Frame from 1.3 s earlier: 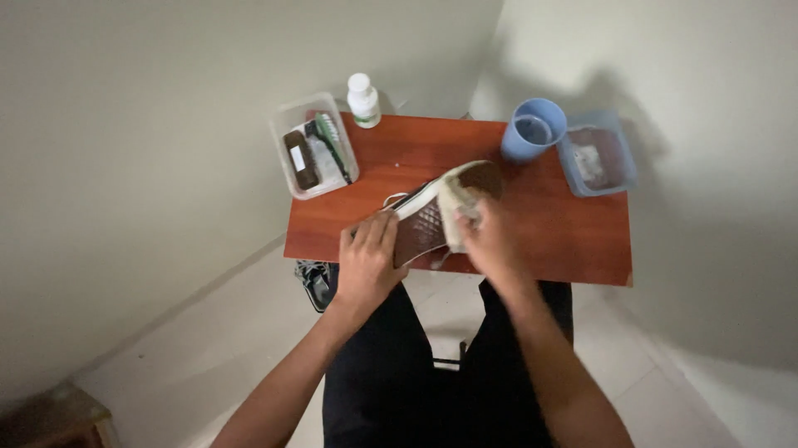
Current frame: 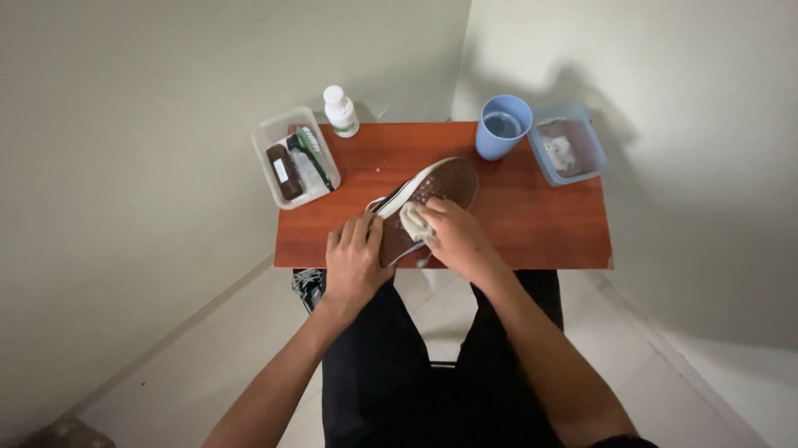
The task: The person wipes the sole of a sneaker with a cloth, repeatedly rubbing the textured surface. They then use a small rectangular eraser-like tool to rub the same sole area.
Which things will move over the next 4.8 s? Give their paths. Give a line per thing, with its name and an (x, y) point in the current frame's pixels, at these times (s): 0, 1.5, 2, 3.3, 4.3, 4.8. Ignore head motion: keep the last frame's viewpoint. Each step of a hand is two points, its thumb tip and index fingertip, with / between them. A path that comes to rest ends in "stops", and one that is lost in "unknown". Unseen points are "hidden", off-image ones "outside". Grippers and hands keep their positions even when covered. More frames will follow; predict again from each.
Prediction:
beige cloth: (418, 221) (444, 256) (438, 261) (461, 295) (471, 273) (441, 225)
left hand: (386, 258)/(379, 219) (407, 245)/(419, 238) (433, 262)/(443, 251) (409, 289)/(410, 264) (421, 259)/(456, 251) (386, 265)/(380, 215)
right hand: (427, 239)/(417, 212) (494, 230)/(494, 241) (438, 285)/(447, 268) (490, 286)/(480, 271) (465, 311)/(485, 253) (432, 228)/(444, 200)

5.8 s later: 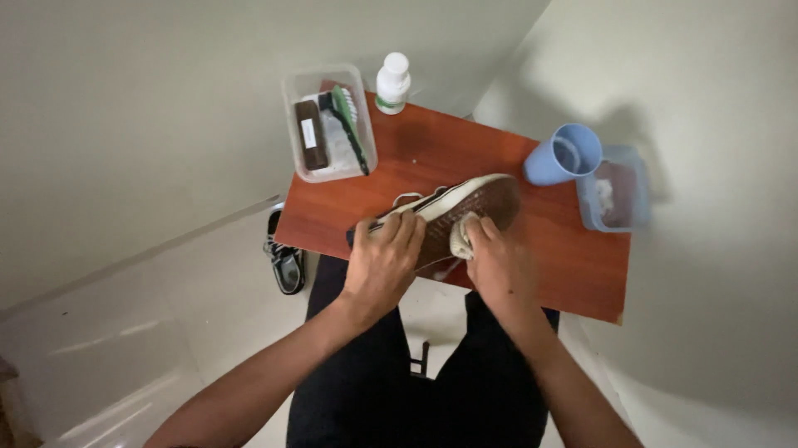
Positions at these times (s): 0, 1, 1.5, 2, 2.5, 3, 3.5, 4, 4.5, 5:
black sneaker with brown sole: (435, 225) (438, 228) (440, 230) (446, 229) (441, 233) (448, 228) (444, 231) stops
beige cloth: (463, 238) (476, 242) (470, 230) (500, 239) (471, 232) (517, 226) (465, 235) (527, 266) (470, 236) (548, 228)
left hand: (403, 251)/(417, 219) (410, 260)/(424, 218) (409, 271)/(427, 219) (411, 269)/(426, 222) (409, 269)/(425, 226) (411, 265)/(428, 221) (420, 269)/(432, 227) (424, 264)/(434, 226) (417, 271)/(432, 231) (427, 275)/(432, 226)
right hand: (472, 253)/(471, 228) (487, 252)/(469, 220) (479, 246)/(478, 220) (497, 259)/(499, 228) (480, 252)/(473, 218) (519, 243)/(523, 212) (479, 247)/(465, 222) (514, 256)/(517, 227) (464, 245)/(469, 219) (525, 226)/(597, 211)

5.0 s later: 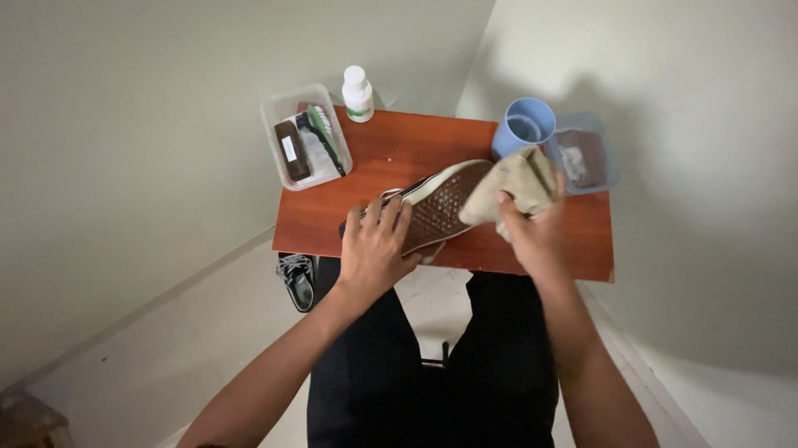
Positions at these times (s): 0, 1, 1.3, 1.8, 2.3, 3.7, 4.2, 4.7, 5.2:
beige cloth: (514, 187) (458, 197) (470, 219) (513, 225) (490, 262) (491, 271) (488, 238) (449, 207) (463, 202)
left hand: (415, 252)/(408, 203) (408, 245)/(410, 196) (406, 242)/(410, 199) (481, 269)/(469, 224) (463, 257)/(464, 256) (471, 270)/(482, 242) (447, 265)/(446, 218) (403, 222)/(408, 199) (409, 230)/(408, 195)
right hand: (491, 188)/(557, 164) (450, 195)/(467, 175) (481, 221)/(500, 200) (509, 235)/(522, 199) (506, 289)/(473, 238) (495, 281)/(486, 250) (474, 255)/(500, 211) (450, 219)/(452, 185) (458, 214)/(464, 180)

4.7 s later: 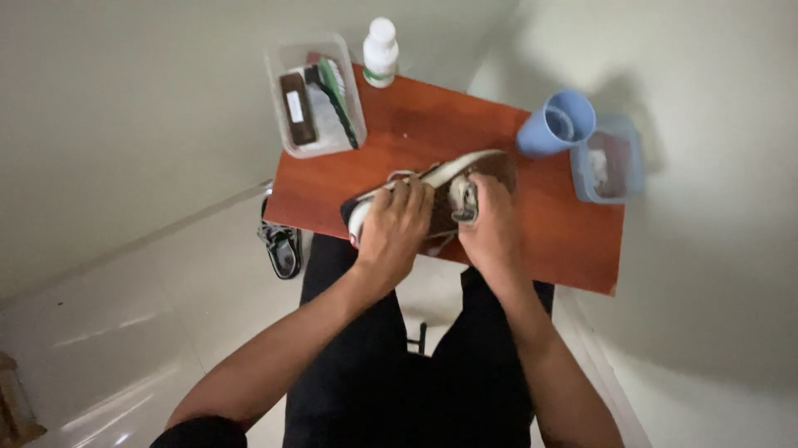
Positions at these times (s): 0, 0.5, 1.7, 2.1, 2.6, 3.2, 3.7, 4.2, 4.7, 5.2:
beige cloth: (464, 199) (481, 196) (530, 262) (564, 277) (598, 259) (590, 252) stops
brown wooden shoe brush: (297, 108) (297, 108) (297, 108) (297, 108) (297, 108) (297, 108) (297, 108) (297, 108) (297, 108) (298, 92)
left hand: (414, 210)/(424, 186) (418, 219)/(425, 182) (519, 260)/(513, 225) (561, 236)/(561, 240) (603, 234)/(577, 215) (568, 255)/(571, 233) (493, 222)/(489, 192) (412, 184)/(407, 157) (306, 151)/(301, 133) (294, 147)/(290, 124)
right hand: (461, 212)/(470, 175) (471, 207)/(485, 172) (536, 286)/(565, 257) (582, 294)/(589, 257) (627, 260)/(627, 266) (607, 255)/(625, 234) (526, 204)/(538, 187) (480, 170)/(489, 152) (328, 128)/(320, 105) (300, 114)/(308, 94)

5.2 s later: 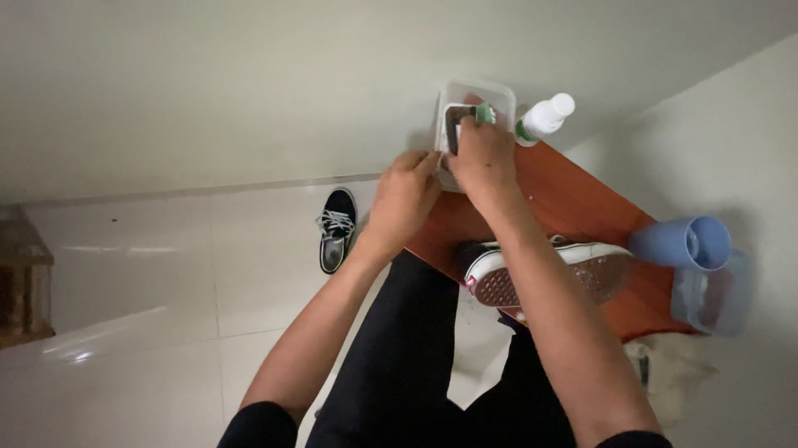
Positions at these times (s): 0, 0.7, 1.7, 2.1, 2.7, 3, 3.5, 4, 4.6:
brown wooden shoe brush: (456, 128) (456, 130) (491, 122) (555, 146) outside (748, 291) (700, 280) outside (731, 332)
left hand: (435, 177)/(440, 155) (439, 177)/(441, 166) (444, 169)/(441, 161) (514, 175)/(524, 147) (725, 311)/(735, 295) (716, 351)/(731, 329) (683, 336)/(702, 318) (693, 344)/(711, 323) (522, 312)/(568, 255)
right hand: (450, 148)/(464, 133) (445, 148)/(464, 127) (485, 126)/(492, 116) (560, 152)/(542, 139) outside (742, 298)/(753, 296) (700, 288)/(716, 284) outside (749, 348)/(732, 329)

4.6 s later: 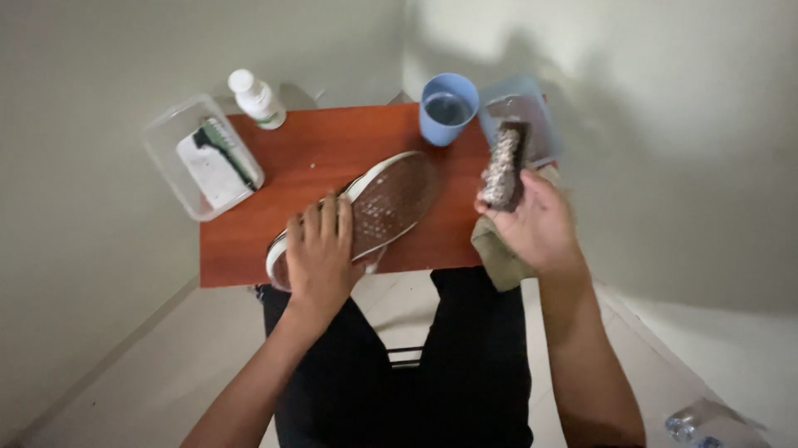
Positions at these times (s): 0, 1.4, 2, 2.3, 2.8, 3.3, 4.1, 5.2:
brown wooden shoe brush: (506, 165) (411, 198) (396, 175) (409, 211) (399, 199) (401, 195) (398, 220) (413, 184)
right hand: (526, 169)/(503, 164) (409, 216)/(422, 175) (393, 192)/(402, 151) (399, 221)/(407, 180) (395, 205)/(405, 164) (399, 206)/(410, 166) (392, 233)/(395, 194) (408, 195)/(419, 152)

